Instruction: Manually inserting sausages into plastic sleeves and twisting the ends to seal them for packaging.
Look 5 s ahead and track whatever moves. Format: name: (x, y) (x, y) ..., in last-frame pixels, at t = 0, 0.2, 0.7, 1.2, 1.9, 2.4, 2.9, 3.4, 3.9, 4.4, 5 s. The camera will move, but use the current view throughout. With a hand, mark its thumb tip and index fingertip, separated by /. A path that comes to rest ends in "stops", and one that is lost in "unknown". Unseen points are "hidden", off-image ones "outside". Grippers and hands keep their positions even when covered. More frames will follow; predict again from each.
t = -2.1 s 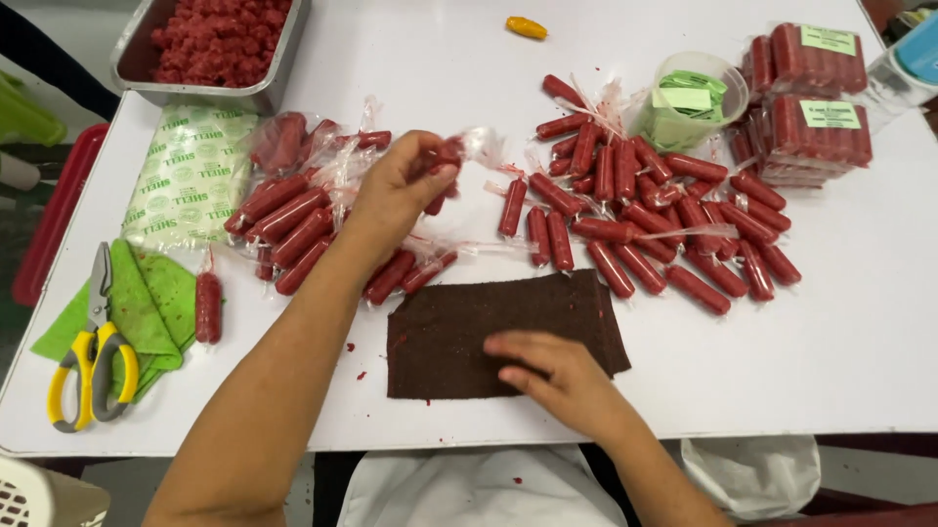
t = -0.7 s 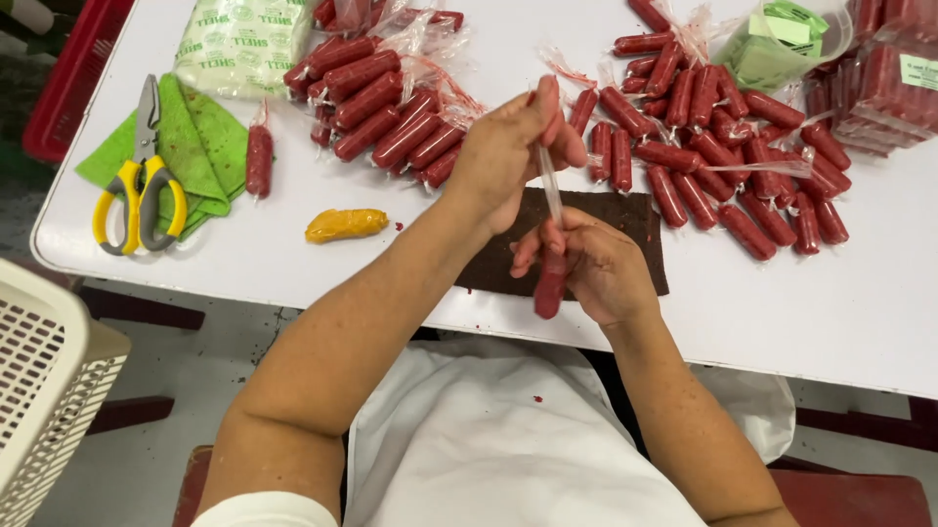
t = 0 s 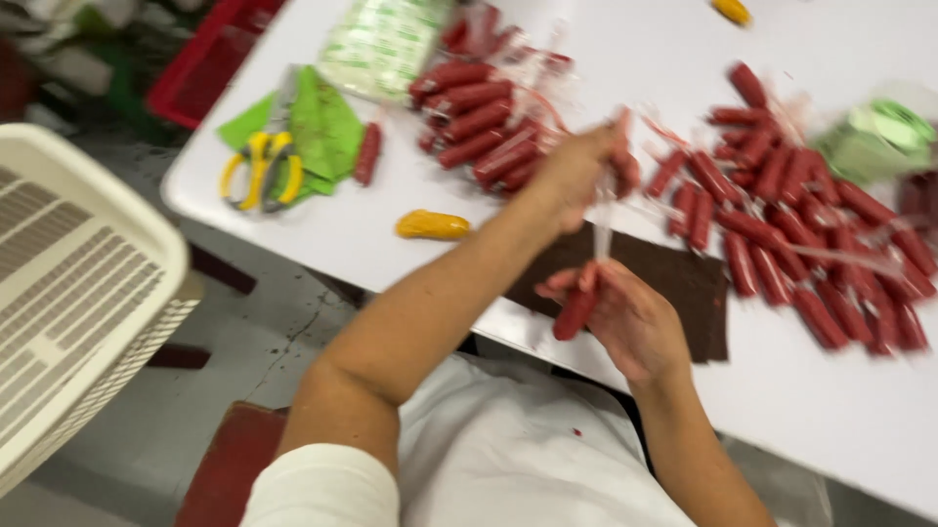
red sausage in long clear plastic sleeve: (577, 307) (627, 273) (775, 14) (630, 104) (551, 179) (494, 233) (442, 233) (438, 230) (467, 188) (501, 226) (565, 272)
red sausage in clear plastic sleeve: (368, 152) (368, 152) (364, 158) (459, 108) (539, 161) (482, 199) (433, 233) (440, 241) (468, 228) (496, 216) (550, 261)
left hand: (627, 118)/(624, 155) (603, 159)/(602, 134) (374, 179)/(346, 157) (446, 115)/(462, 110) (510, 131)/(525, 175) (505, 162)/(491, 121) (437, 144)/(452, 136) (417, 97)/(423, 102) (461, 203)/(450, 164) (519, 240)/(489, 166) (525, 233)/(561, 225)
right hand: (606, 269)/(586, 292) (666, 239)/(638, 242) outside (669, 53)/(645, 35) (582, 112)/(559, 111) (501, 185)/(497, 191) (451, 182)/(443, 191) (446, 193)/(451, 194) (485, 170)/(484, 164) (546, 165)/(509, 145) (615, 207)/(584, 190)

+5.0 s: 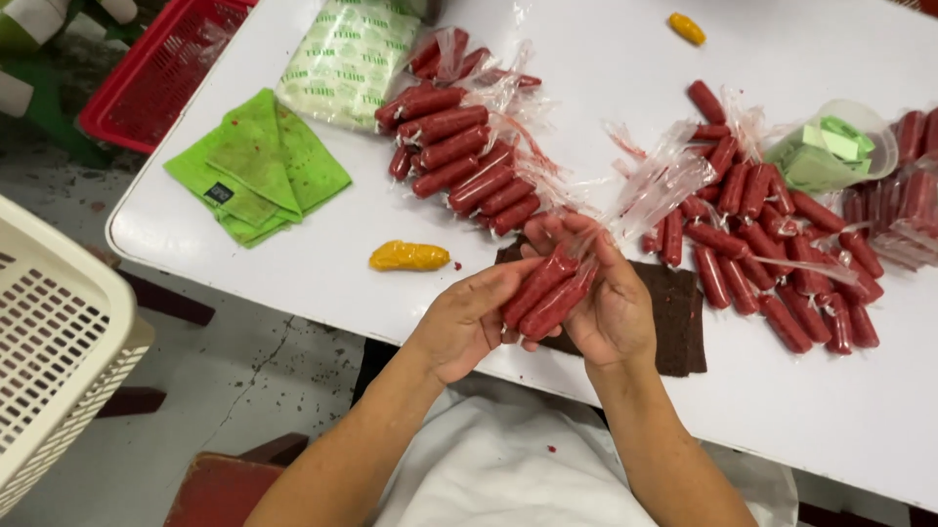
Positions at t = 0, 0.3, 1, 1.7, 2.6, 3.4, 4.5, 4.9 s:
red sausage in long clear plastic sleeve: (558, 303) (578, 292) (513, 291) (542, 298) (535, 284) (538, 304) (549, 311) (559, 318)
red sausage in clear plastic sleeve: (538, 287) (526, 282) (367, 174) stops
left hand: (518, 270)/(552, 255) (516, 289)/(525, 255) (499, 285)/(510, 269) (566, 185)/(581, 228) (527, 288)/(538, 264) (546, 322)/(543, 279) (556, 323)/(558, 304) (553, 329)/(565, 323)
right hand: (603, 233)/(571, 217) (651, 232)/(621, 200) (564, 215)/(544, 241) (559, 281)/(556, 312) (603, 268)/(571, 255) (588, 277)/(573, 276) (567, 317)/(556, 280) (674, 274)/(640, 237)

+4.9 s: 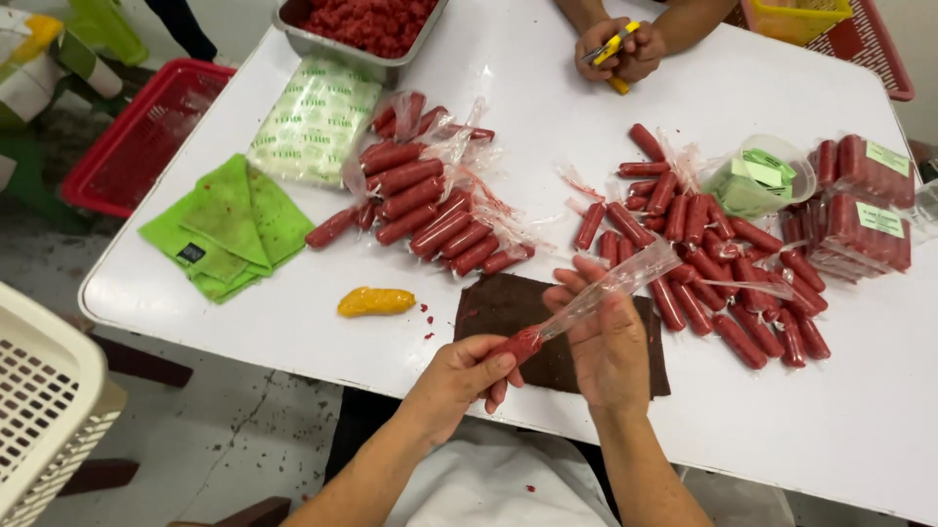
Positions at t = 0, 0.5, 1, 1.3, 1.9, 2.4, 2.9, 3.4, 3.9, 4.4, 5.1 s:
red sausage in long clear plastic sleeve: (517, 348) (495, 351) (499, 351) (536, 325) (552, 313) (511, 335) (526, 328) (515, 343) (505, 348) (514, 335) (512, 351)
left hand: (512, 359)/(525, 353) (494, 360)/(502, 351) (491, 362)/(501, 349) (513, 372)/(476, 289) (566, 299)/(558, 308) (586, 229)/(560, 232) (533, 358)/(527, 317) (519, 370)/(511, 358) (493, 371)/(495, 364) (521, 403)/(503, 320) (518, 362)/(504, 360)
right hand: (611, 299)/(581, 267) (584, 276)/(587, 274) (531, 293)/(528, 277) (534, 303)/(540, 294) (544, 310)/(539, 302) (500, 359)/(485, 303) (527, 345)/(515, 278) (521, 347)/(513, 361) (525, 334)/(510, 358) (537, 327)/(486, 354) (525, 349)/(509, 380)

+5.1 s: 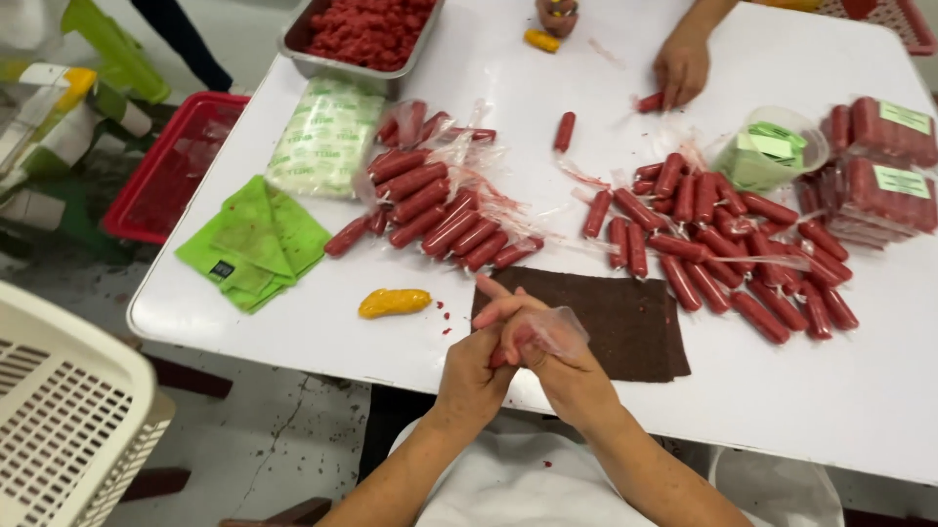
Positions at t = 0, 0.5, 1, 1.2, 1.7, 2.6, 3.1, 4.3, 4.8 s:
red sausage in long clear plastic sleeve: (516, 343) (514, 348) (538, 339) (558, 346) (537, 361) (597, 305) (593, 303) (583, 310) (582, 305)
pile of sleeved red sausages: (435, 208) (435, 208) (435, 208) (435, 208) (435, 208) (541, 199) (611, 146) (589, 139) (589, 139)
large yellow wrapped sausage: (394, 303) (394, 303) (394, 303) (394, 303) (394, 303) (394, 303) (503, 205) (508, 199) (508, 199)
left hand: (527, 354)/(513, 353) (526, 350)/(519, 348) (543, 394)/(520, 304) (506, 377)/(501, 337) (513, 358)/(514, 375) (541, 253)/(543, 172) (609, 164)/(613, 105) (379, 245)/(361, 228) (355, 204)/(320, 174)
right hand: (521, 338)/(511, 369) (524, 348)/(520, 375) (557, 313)/(543, 345) (564, 334)/(549, 358) (537, 352)/(532, 369) (619, 281)/(609, 306) (612, 284)/(604, 306) (600, 284)/(593, 309) (598, 279)/(590, 303)

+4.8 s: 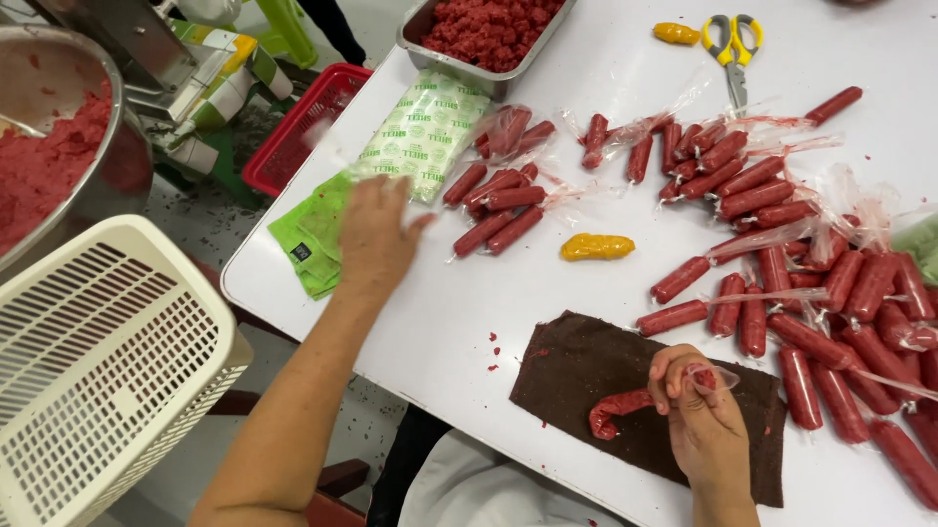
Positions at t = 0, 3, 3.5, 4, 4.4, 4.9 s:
red sausage in long clear plastic sleeve: (657, 395) hidden hidden (626, 384) (588, 420) (590, 439)
pinch of red ground meat: hidden hidden (443, 41) (486, 35) (578, 385) (572, 417)
left hand: (433, 215)/(406, 178) outside (448, 40)/(440, 28) (480, 11)/(492, 30) (567, 399)/(586, 373) (565, 428)/(586, 399)

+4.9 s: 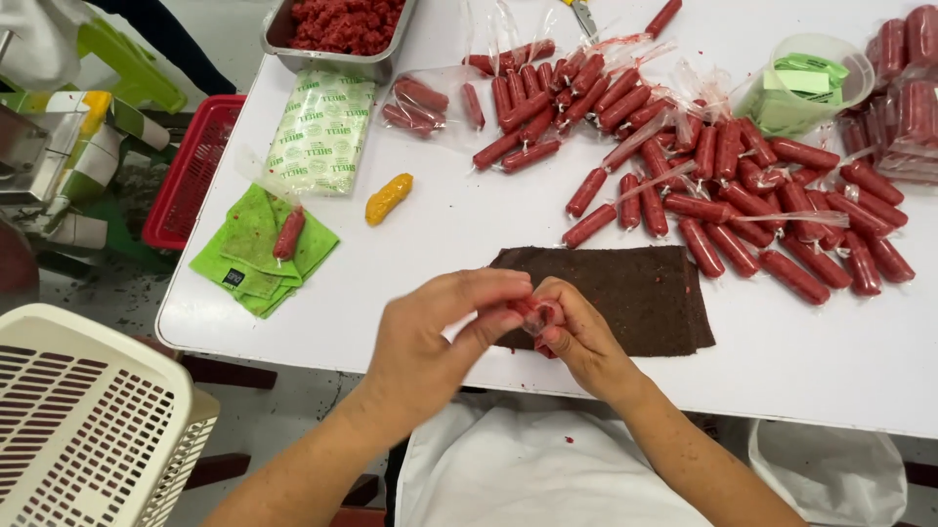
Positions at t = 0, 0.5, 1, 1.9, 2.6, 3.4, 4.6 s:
red sausage in long clear plastic sleeve: (545, 328) (553, 327) (556, 325) (561, 334) (555, 323) (545, 338) (554, 255)
pinch of red ground meat: (520, 306) (547, 309) hidden hidden hidden hidden hidden
left hand: (518, 317)/(526, 287) (543, 316)/(550, 295) (546, 311)/(550, 309) (572, 314)/(566, 293) (547, 286)/(554, 267) (545, 294)/(544, 288) (539, 255)/(542, 240)
right hand: (549, 329)/(533, 318) (579, 323)/(534, 305) (571, 323)/(532, 307) (572, 316)/(538, 317) (573, 314)/(541, 296) (550, 314)/(531, 313) (549, 265)/(541, 251)

